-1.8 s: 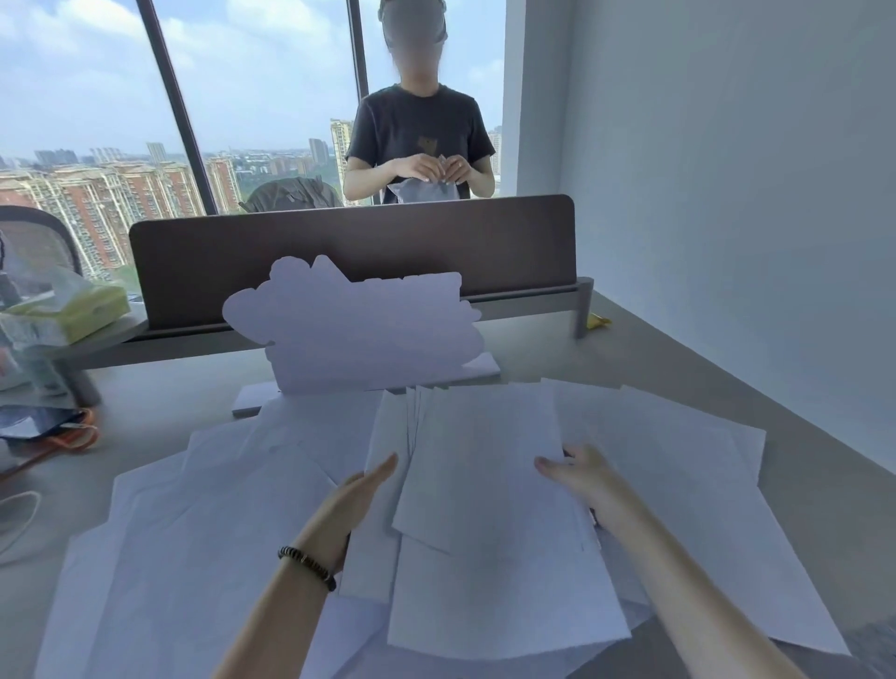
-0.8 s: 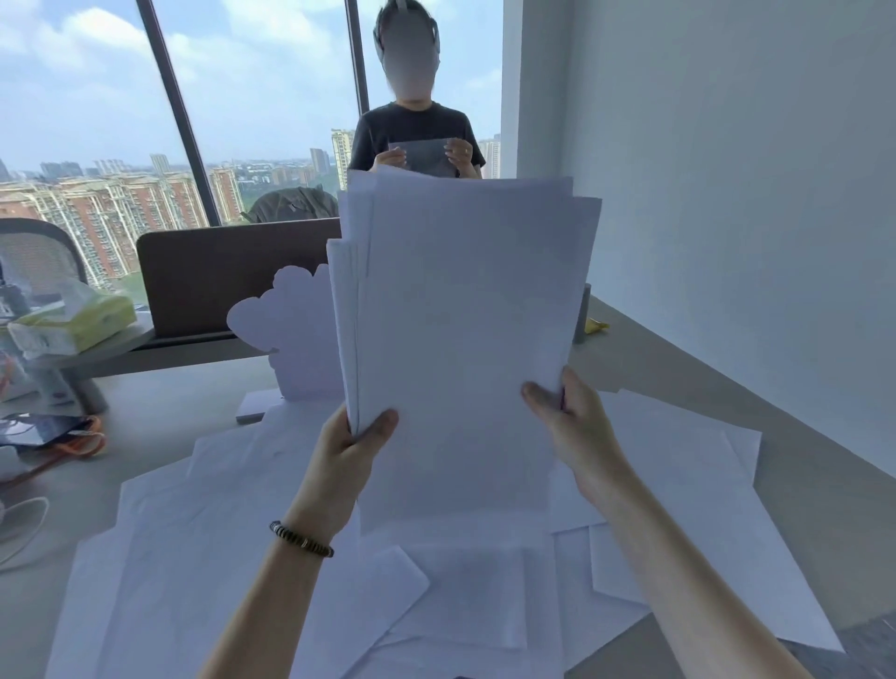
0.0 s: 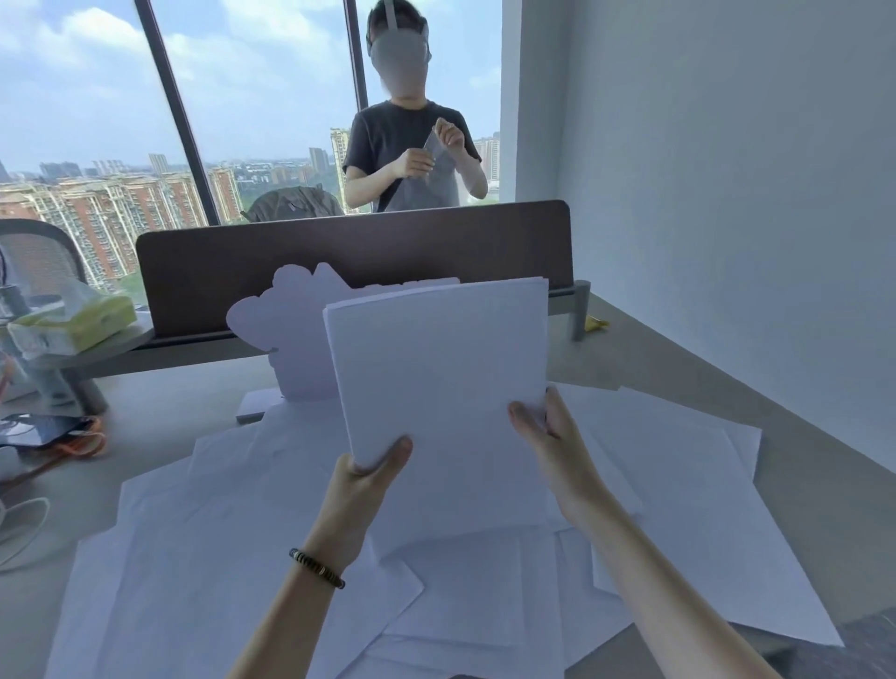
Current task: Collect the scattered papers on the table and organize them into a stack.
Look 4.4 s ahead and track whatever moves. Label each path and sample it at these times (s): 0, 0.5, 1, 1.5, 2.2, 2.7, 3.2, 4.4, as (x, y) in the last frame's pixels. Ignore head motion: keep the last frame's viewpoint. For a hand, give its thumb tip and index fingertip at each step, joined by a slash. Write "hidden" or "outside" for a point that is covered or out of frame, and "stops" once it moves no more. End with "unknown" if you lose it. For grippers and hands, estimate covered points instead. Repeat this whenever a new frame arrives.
stack of white papers: (445, 413) (448, 491) (461, 496) (460, 497) (457, 500) (463, 504) (464, 505) (480, 490)
loose white sheets: (700, 511) (675, 502) (637, 482) (623, 487) (627, 487) (630, 473) (615, 420) hidden
left hand: (413, 437)/(418, 419) (404, 466)/(412, 478) (420, 472)/(425, 485) (418, 467)/(427, 480) (419, 474)/(424, 486) (422, 475)/(426, 486) (423, 476)/(425, 487) (440, 482)/(442, 474)
right hand: (512, 405)/(507, 384) (567, 442)/(591, 439) (578, 461)/(621, 440) (611, 485)/(648, 455) (663, 462)/(681, 469) (687, 462)/(706, 465) (636, 390)/(642, 366) (526, 449)/(530, 450)

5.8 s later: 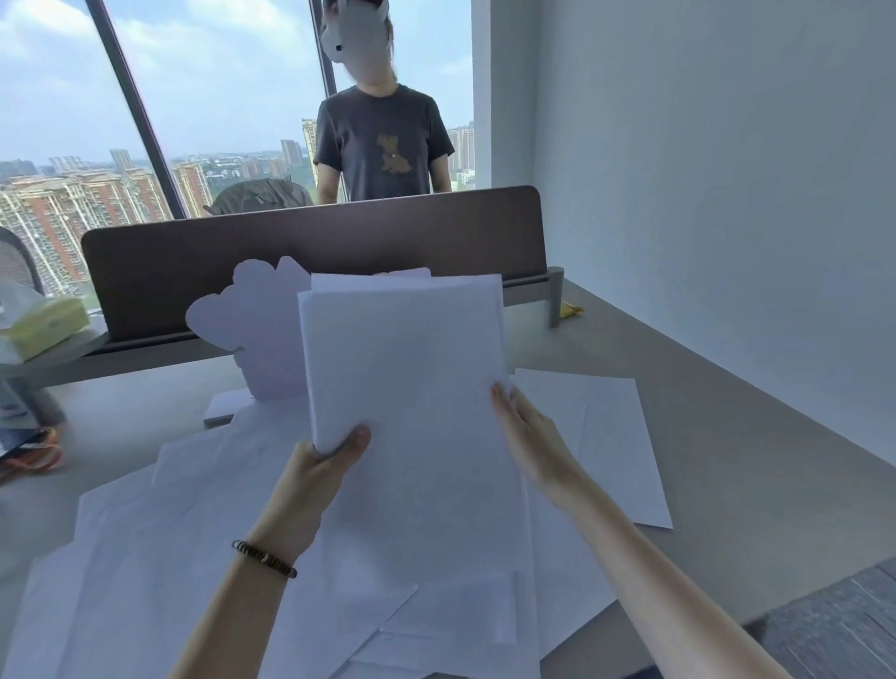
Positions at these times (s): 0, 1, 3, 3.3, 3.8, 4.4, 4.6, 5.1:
stack of white papers: (416, 427) (382, 504) (331, 527) (341, 524) (421, 509) (432, 513) (422, 506) (391, 368)
loose white sheets: (525, 581) (513, 496) (446, 445) (467, 512) (480, 498) hidden hidden hidden
left hand: (373, 422)/(380, 427) (342, 479)/(340, 484) (342, 464)/(344, 474) (346, 452)/(341, 465) (354, 480)/(358, 483) (382, 492)/(386, 485) (377, 495)/(379, 483) (352, 410)/(352, 394)
right hand: (493, 386)/(479, 402) (538, 484)/(526, 464) (498, 421)/(485, 411) (517, 476)/(513, 452) (524, 473)/(512, 444) (457, 448)/(469, 436) (470, 441)/(478, 433) (465, 385)/(464, 363)

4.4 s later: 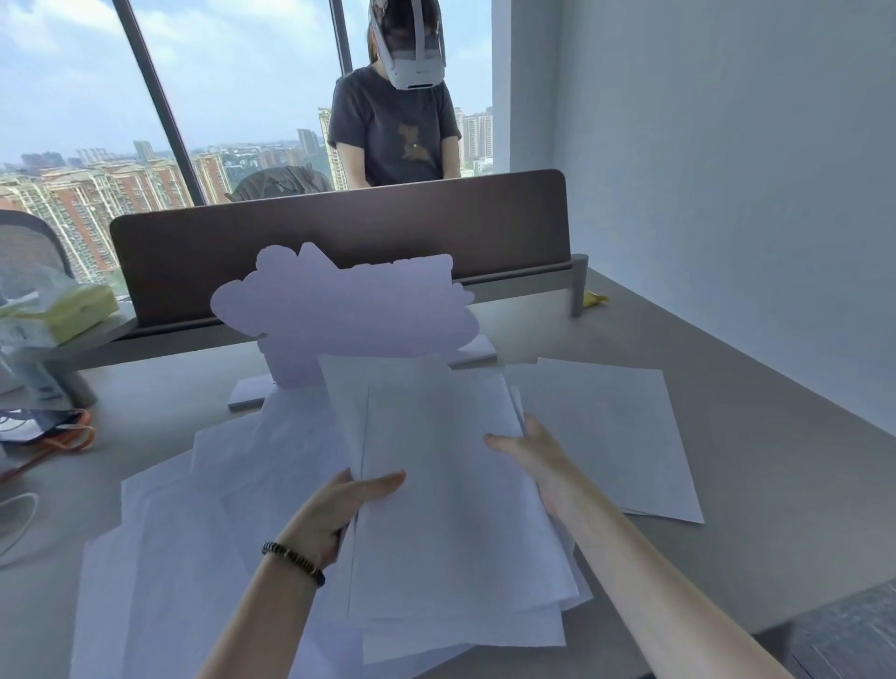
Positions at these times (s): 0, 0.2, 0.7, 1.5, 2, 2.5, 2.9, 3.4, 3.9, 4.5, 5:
stack of white papers: (455, 501) (445, 493) (416, 355) (396, 393) (395, 399) (400, 386) (399, 395) (407, 410) (412, 488) (423, 487) (425, 485)
loose white sheets: (609, 437) (609, 437) (609, 437) (609, 437) (609, 437) (609, 437) (609, 437) (609, 437) (567, 432) (540, 441) (536, 440)
left hand: (406, 478)/(409, 472) (400, 482)/(402, 470) (378, 396)/(377, 380) (366, 431)/(368, 406) (355, 439)/(369, 418) (380, 429)/(375, 419) (364, 428)/(366, 405) (366, 424)/(371, 434) (368, 477)/(371, 489) (382, 470)/(380, 482) (383, 471)/(382, 481)
right hand: (480, 437)/(492, 425) (494, 430)/(501, 422) (491, 372)/(490, 351) (473, 433)/(466, 423) (464, 386)/(470, 359) (472, 387)/(474, 361) (480, 368)/(478, 346) (474, 392)/(469, 391) (528, 451)/(567, 421) (552, 439)/(590, 415) (538, 441)/(554, 437)

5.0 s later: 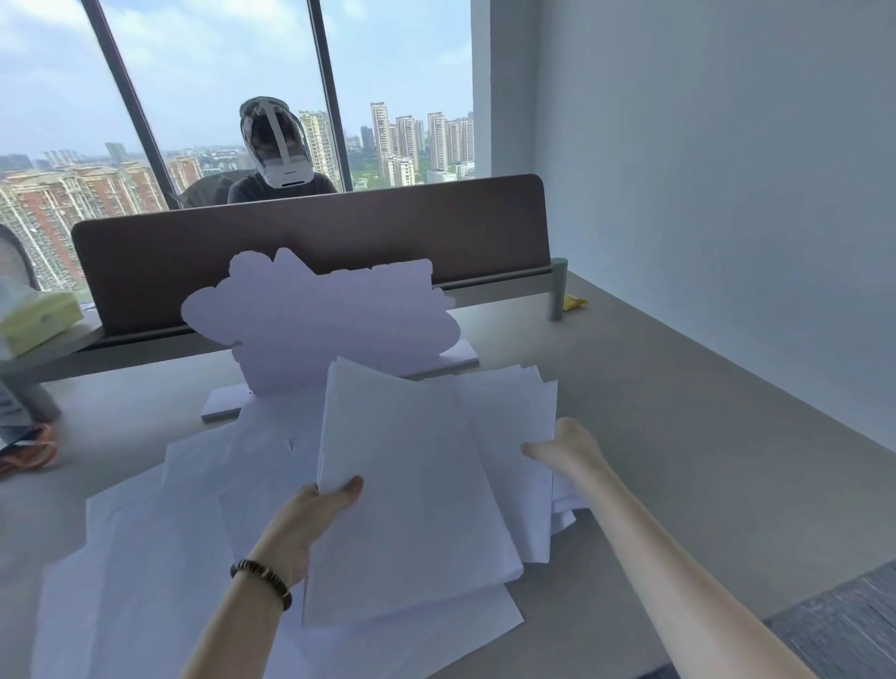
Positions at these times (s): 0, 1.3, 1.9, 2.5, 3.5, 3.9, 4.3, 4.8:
stack of white papers: (406, 494) (378, 516) (368, 536) (369, 545) (399, 507) (391, 497) (360, 381) (351, 415)
loose white sheets: (515, 448) (487, 420) (439, 392) (399, 444) hidden hidden hidden hidden
left hand: (363, 482)/(361, 492) (338, 495)/(339, 511) (324, 481)/(330, 500) (313, 467)/(329, 488) (343, 485)/(350, 495) (334, 504)/(340, 495) (300, 443)/(314, 427) (300, 448)/(308, 427)
right hand: (520, 447)/(536, 442) (483, 398)/(476, 397) (464, 350)/(449, 344) (432, 397)/(417, 382) (452, 466)/(455, 461) (450, 456)/(465, 468) (443, 405)/(438, 374) (437, 381)/(430, 357)

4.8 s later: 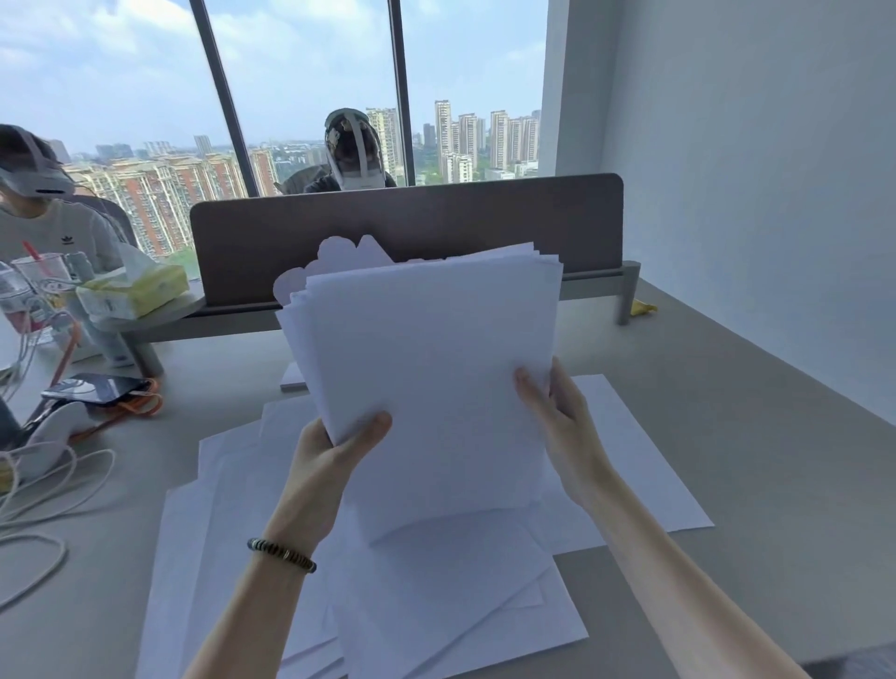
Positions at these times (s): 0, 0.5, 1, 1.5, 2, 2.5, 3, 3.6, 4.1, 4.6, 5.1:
stack of white papers: (434, 392) (433, 389) (381, 461) (399, 477) (358, 467) (378, 487) (387, 494) (425, 496) (436, 474) (433, 328) (429, 377)
loose white sheets: (441, 588) (441, 588) (454, 585) (477, 549) (505, 504) (510, 500) (503, 465) (455, 511) hidden hidden hidden
left hand: (390, 416)/(394, 399) (405, 436)/(408, 429) (342, 466)/(349, 468) (361, 472)/(366, 477) (311, 462)/(321, 467) (337, 481)/(342, 486) (344, 481)/(342, 486) (364, 448)/(364, 460) (380, 476)/(387, 465) (379, 398)/(386, 382) (389, 442)/(396, 424)
right hand: (518, 368)/(510, 344) (507, 420)/(500, 392) (495, 448)/(529, 438) (483, 481)/(507, 454) (557, 449)/(561, 456) (518, 459)/(526, 461) (506, 343)/(491, 345) (506, 452)/(518, 472) (494, 440)/(485, 434) (512, 367)/(510, 329) (494, 421)/(492, 385)

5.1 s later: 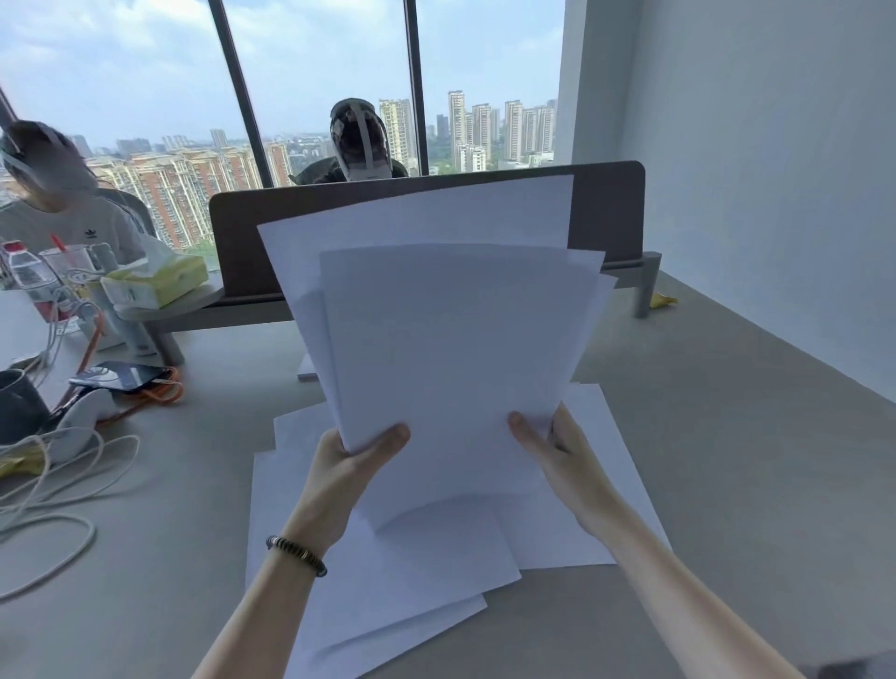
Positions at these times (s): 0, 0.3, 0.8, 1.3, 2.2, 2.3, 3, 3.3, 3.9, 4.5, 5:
stack of white papers: (448, 367) (441, 374) (443, 380) (437, 372) (388, 464) (396, 462) (400, 472) (433, 467) (423, 471) (442, 467) (439, 470)
loose white sheets: (567, 504) (567, 504) (567, 504) (567, 504) (551, 461) (555, 459) (555, 472) (573, 475) (566, 481) (579, 479) (578, 402)
left hand: (408, 431)/(414, 413) (398, 415)/(403, 394) (413, 404)/(399, 385) (404, 414)/(412, 409) (346, 458)/(354, 462) (353, 456)/(360, 459) (360, 458)/(365, 463) (393, 455)/(398, 462) (386, 458)/(387, 464) (404, 455)/(405, 461) (395, 459)/(397, 466)
right hand: (513, 412)/(510, 375) (529, 369)/(520, 344) (533, 338)/(518, 315) (511, 395)/(501, 372) (482, 485)/(496, 454) (494, 484)/(509, 438) (525, 446)/(561, 420) (538, 451)/(575, 434) (565, 450)/(589, 429) (570, 444)/(588, 424) (557, 344)/(545, 345)

